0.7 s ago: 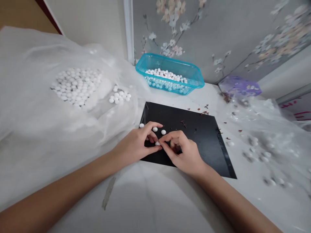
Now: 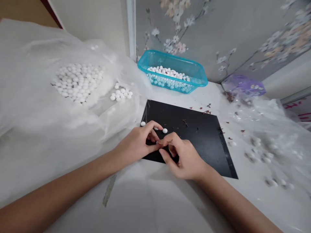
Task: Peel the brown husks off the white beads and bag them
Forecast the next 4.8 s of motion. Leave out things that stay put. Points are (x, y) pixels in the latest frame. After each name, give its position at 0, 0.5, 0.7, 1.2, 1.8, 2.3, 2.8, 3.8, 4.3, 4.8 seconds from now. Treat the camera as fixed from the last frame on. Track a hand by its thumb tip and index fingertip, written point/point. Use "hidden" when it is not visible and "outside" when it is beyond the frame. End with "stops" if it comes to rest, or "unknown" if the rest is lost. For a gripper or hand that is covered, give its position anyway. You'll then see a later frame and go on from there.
white bead: (157, 142) (159, 141) (158, 136) (162, 132) stops
white bead: hidden hidden hidden hidden (136, 104) (160, 143) stops
left hand: (164, 145)/(162, 133) (162, 143)/(162, 132) (158, 139)/(162, 133) (118, 103)/(120, 99) (136, 109)/(140, 103) (161, 146)/(162, 143) (158, 145)/(162, 135) (159, 145)/(158, 141) (160, 145)/(158, 141) (160, 145)/(159, 137)
right hand: (164, 152)/(164, 148) (181, 138)/(178, 139) (200, 115)/(198, 113) (195, 119)/(196, 112) (200, 118)/(195, 115) (188, 120)/(184, 120) (165, 137)/(167, 142) (161, 138)/(163, 144) (160, 138)/(166, 134) (164, 136)/(167, 132)

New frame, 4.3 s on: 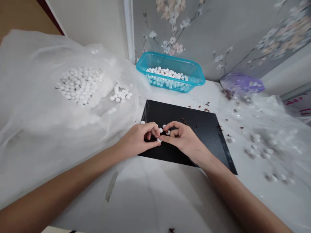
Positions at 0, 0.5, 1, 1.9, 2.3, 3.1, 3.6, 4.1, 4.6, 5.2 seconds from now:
white bead: (168, 133) (169, 132) (170, 139) stops
white bead: (159, 140) (160, 140) (160, 136) (161, 138) (155, 128) stops
white bead: hidden hidden hidden hidden hidden hidden hidden (161, 114) (164, 126) (166, 129)
left hand: (159, 143)/(158, 139) (159, 143)/(158, 135) (161, 138)/(161, 129) (160, 141)/(161, 138) (155, 132)/(153, 128) (120, 98)/(120, 96) (109, 99)/(108, 98) (166, 114)/(162, 110) (171, 129)/(168, 125) (172, 130)/(170, 128)
right hand: (159, 136)/(165, 132) (163, 134)/(166, 130) (168, 128)/(170, 131) (193, 115)/(196, 107) (200, 114)/(202, 108) (210, 116)/(204, 114) (201, 115)/(192, 113) (196, 114)/(199, 110) (186, 124)/(183, 119) (184, 126)/(183, 123)

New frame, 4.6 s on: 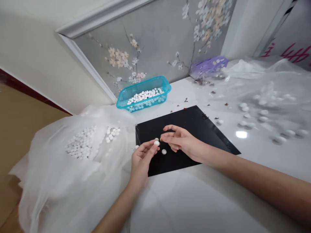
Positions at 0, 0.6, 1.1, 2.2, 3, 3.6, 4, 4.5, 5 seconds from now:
white bead: (156, 143) (158, 144) (158, 145) (154, 141) (158, 148) (155, 147) (162, 148) stops
white bead: hidden hidden hidden hidden hidden hidden hidden (110, 140) (161, 152)
left hand: (157, 145)/(156, 141) (158, 146)/(157, 144) (158, 146)/(157, 144) (154, 143)/(155, 139) (158, 147)/(157, 149) (154, 148)/(156, 146) (136, 141)/(135, 133) (108, 143)/(109, 141) (160, 153)/(161, 151)
right hand: (163, 137)/(165, 130) (162, 139)/(166, 135) (161, 144)/(166, 136) (161, 141)/(167, 142) (163, 152)/(155, 148) (180, 120)/(183, 111) (190, 114)/(185, 113) (184, 118)/(182, 116) (165, 142)/(161, 142)

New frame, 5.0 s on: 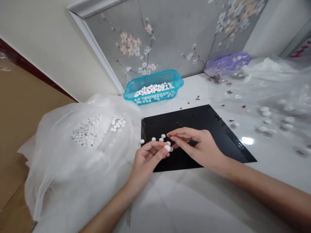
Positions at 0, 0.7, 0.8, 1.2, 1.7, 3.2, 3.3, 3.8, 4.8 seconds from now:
white bead: hidden hidden hidden hidden hidden hidden hidden (115, 129) (167, 146)
left hand: (168, 149)/(168, 147) (167, 146)/(170, 149) (167, 146)/(170, 148) (166, 145)/(168, 148) (166, 146)/(168, 148) (153, 142)/(155, 138) (145, 137)/(146, 133) (113, 132)/(116, 129) (170, 149)/(167, 145)
right hand: (174, 139)/(169, 137) (173, 142)/(170, 144) (173, 142)/(169, 144) (171, 149)/(168, 144) (170, 150)/(170, 150) (228, 117)/(233, 119) (221, 109)/(224, 111) (183, 110)/(180, 113) (178, 141)/(176, 139)

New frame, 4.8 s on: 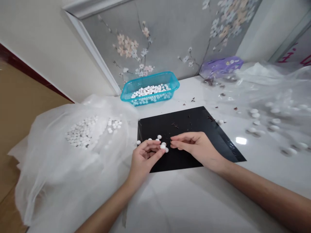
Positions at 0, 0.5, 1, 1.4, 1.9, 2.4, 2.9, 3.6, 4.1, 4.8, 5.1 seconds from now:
white bead: (163, 147) (166, 148) (166, 148) (166, 149) (167, 150) (168, 152) (166, 148) (170, 154) (157, 144) (146, 137) (147, 136)
left hand: (165, 150)/(162, 146) (166, 148)/(167, 145) (166, 151)/(167, 147) (166, 150)/(166, 146) (166, 152)/(166, 149) (167, 156)/(167, 151) (165, 149)/(166, 147) (168, 155)/(170, 155) (155, 147)/(158, 144) (145, 138)/(147, 137) (143, 137)/(144, 130)
right hand: (173, 142)/(172, 140) (173, 144)/(178, 143) (170, 151)/(175, 148) (172, 147)/(172, 149) (171, 147)/(173, 153) (170, 151)/(172, 152) (171, 155)/(169, 147) (172, 157)/(178, 161) (184, 120)/(182, 120) (196, 103)/(190, 103) (195, 103)/(188, 102)

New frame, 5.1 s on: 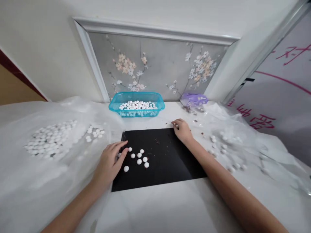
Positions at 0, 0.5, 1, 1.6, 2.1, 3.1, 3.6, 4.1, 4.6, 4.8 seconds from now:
white bead: hidden hidden (95, 136) (147, 168) (146, 168) (148, 170) (153, 156) (152, 152) stops
white bead: hidden hidden hidden hidden hidden hidden hidden hidden (93, 137) (108, 139)
left hand: (127, 151)/(128, 144) (88, 141)/(87, 143) (99, 141)/(98, 139) (146, 167)/(148, 168) (147, 166)/(147, 170) (148, 169)/(149, 175) (106, 143)/(108, 140) (92, 145)/(91, 143) (96, 140)/(92, 138) (109, 141)/(105, 138)
right hand: (175, 125)/(170, 123) (170, 124)/(167, 125) (166, 132)/(166, 134) (154, 166)/(150, 166) (149, 173)/(146, 166) (150, 176)/(152, 174) (156, 158)/(154, 154) (157, 158)/(155, 155) (207, 132)/(207, 131) (206, 134)/(207, 135)

